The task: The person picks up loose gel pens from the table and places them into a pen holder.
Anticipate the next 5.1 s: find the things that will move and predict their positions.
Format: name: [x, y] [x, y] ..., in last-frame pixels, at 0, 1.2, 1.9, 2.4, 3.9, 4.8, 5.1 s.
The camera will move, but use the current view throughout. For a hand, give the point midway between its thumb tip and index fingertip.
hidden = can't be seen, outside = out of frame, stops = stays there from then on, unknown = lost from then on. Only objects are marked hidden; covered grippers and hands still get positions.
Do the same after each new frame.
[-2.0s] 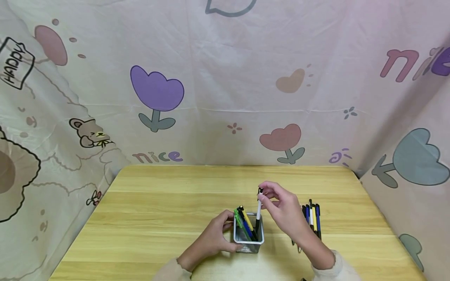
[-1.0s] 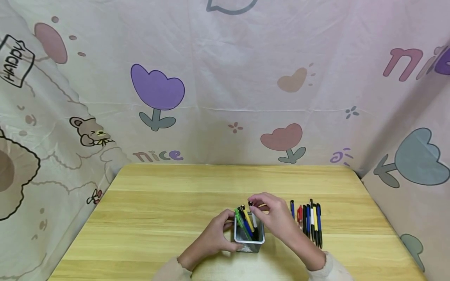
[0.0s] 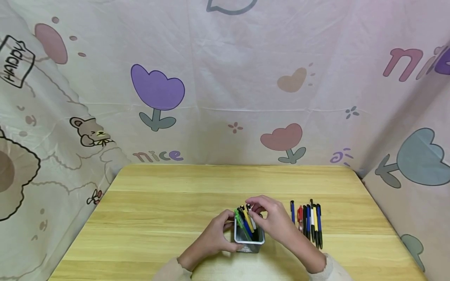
blue gel pen with black grip: [319, 226] [319, 226] [319, 226] [320, 226] [328, 224] [291, 207] [281, 203]
right hand: [244, 210] [295, 205] [318, 211] [318, 211] [322, 206] [287, 189] [277, 188]

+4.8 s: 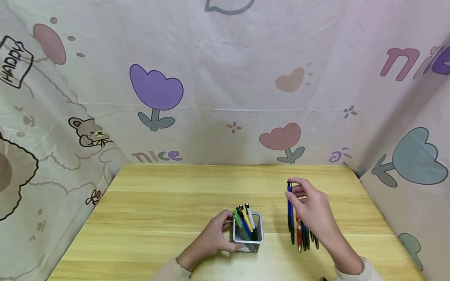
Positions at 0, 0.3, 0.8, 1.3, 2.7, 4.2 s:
blue gel pen with black grip: [290, 206] [279, 203] [265, 201] [260, 206] [253, 221] [253, 220]
right hand: [285, 189] [276, 187] [263, 187] [257, 190] [245, 210] [290, 203]

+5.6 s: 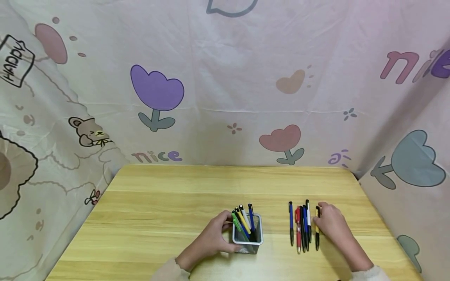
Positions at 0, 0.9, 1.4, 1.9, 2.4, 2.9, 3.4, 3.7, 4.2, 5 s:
yellow gel pen with black grip: [317, 227] [325, 229] [317, 220] [298, 210] [276, 205] [263, 208] [257, 215] [257, 218] [256, 223] [256, 223]
right hand: [316, 213] [317, 209] [310, 199] [294, 192] [275, 193] [261, 194] [255, 201] [253, 205] [252, 211] [254, 213]

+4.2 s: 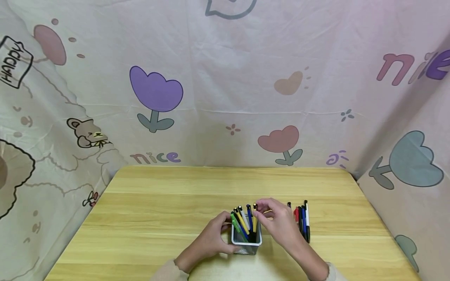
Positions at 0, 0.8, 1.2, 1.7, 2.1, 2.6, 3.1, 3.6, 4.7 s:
right hand: [251, 212] [253, 214] [260, 214] [276, 211] [292, 210] [303, 211] [307, 215] [310, 220] [301, 206]

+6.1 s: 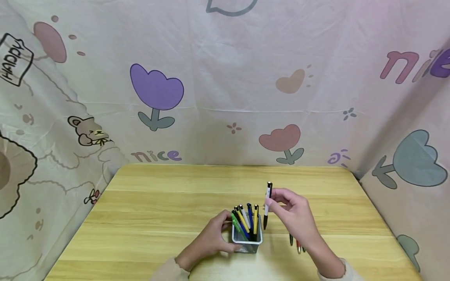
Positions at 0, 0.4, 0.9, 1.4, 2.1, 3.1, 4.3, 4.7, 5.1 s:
white gel pen with black grip: [267, 205] [260, 214] [259, 219] [257, 222] stops
right hand: [263, 201] [256, 209] [256, 218] [255, 223] [255, 221] [293, 206] [305, 217] [304, 220] [305, 216]

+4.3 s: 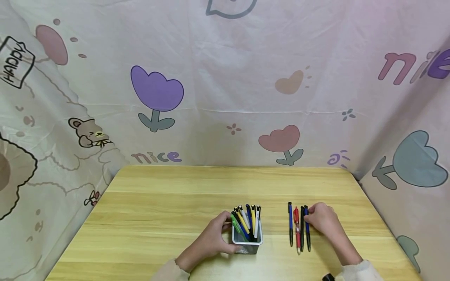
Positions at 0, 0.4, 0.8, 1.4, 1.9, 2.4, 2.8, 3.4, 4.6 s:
blue gel pen with black grip: [307, 227] [308, 228] [309, 225] [305, 213] [294, 209] [281, 206] [269, 211] [260, 223] [257, 231]
right hand: [304, 217] [304, 220] [305, 216] [302, 206] [292, 199] [280, 201] [267, 208] [258, 220] [255, 232]

